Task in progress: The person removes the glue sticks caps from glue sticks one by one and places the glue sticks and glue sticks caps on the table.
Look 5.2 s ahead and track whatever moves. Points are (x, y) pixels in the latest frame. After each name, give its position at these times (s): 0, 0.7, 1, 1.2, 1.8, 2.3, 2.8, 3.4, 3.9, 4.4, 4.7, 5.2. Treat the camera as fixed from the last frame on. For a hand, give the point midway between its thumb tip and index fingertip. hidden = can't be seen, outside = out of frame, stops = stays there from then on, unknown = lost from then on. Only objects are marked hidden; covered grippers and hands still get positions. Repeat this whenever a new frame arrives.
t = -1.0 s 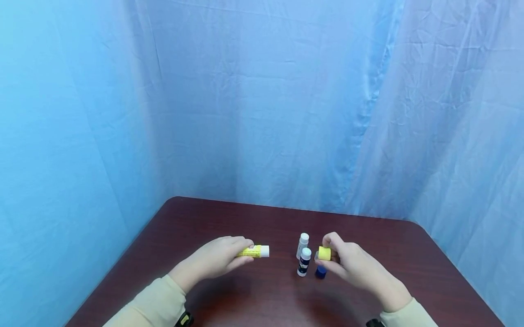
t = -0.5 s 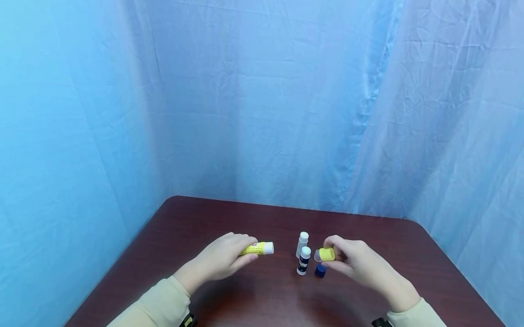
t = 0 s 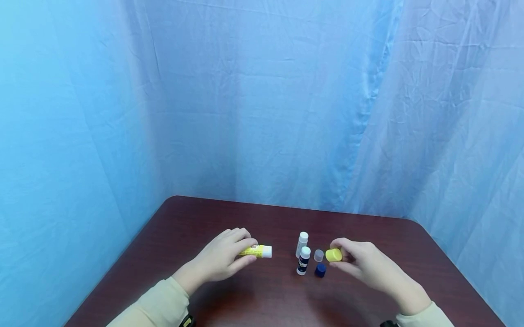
yellow glue stick: (256, 252) (258, 254) (261, 257) (263, 258) (263, 261) (265, 265) (264, 266) (264, 266) (263, 264) (263, 262) (262, 256) (269, 254)
yellow glue stick cap: (333, 255) (335, 260) (333, 265) (332, 268) (326, 277) (325, 280) (323, 284) stops
left hand: (258, 252) (260, 256) (262, 258) (264, 259) (265, 262) (267, 266) (267, 268) (267, 268) (265, 265) (264, 263) (264, 258) (271, 256)
right hand: (332, 259) (334, 263) (331, 268) (329, 270) (325, 279) (324, 282) (322, 284) (321, 286) (322, 287) (322, 285) (324, 278) (321, 267)

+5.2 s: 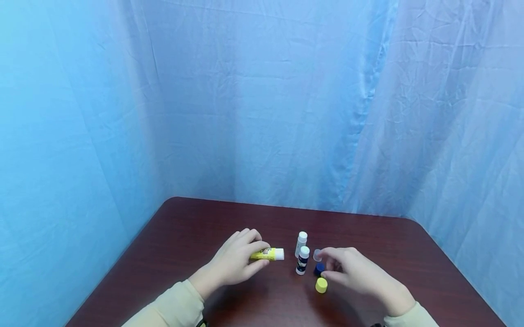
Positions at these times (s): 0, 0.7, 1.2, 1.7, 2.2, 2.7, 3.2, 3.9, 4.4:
yellow glue stick: (268, 254) (276, 251) (284, 255) (291, 260) (297, 265) (301, 273) (304, 276) stops
left hand: (270, 256) (280, 253) (288, 257) (296, 261) (300, 268) (304, 276) (306, 279) (307, 281) (292, 254)
right hand: (320, 266) (321, 254) (322, 254) (321, 256) (324, 261) (324, 265) (324, 266) (326, 268) (333, 256)

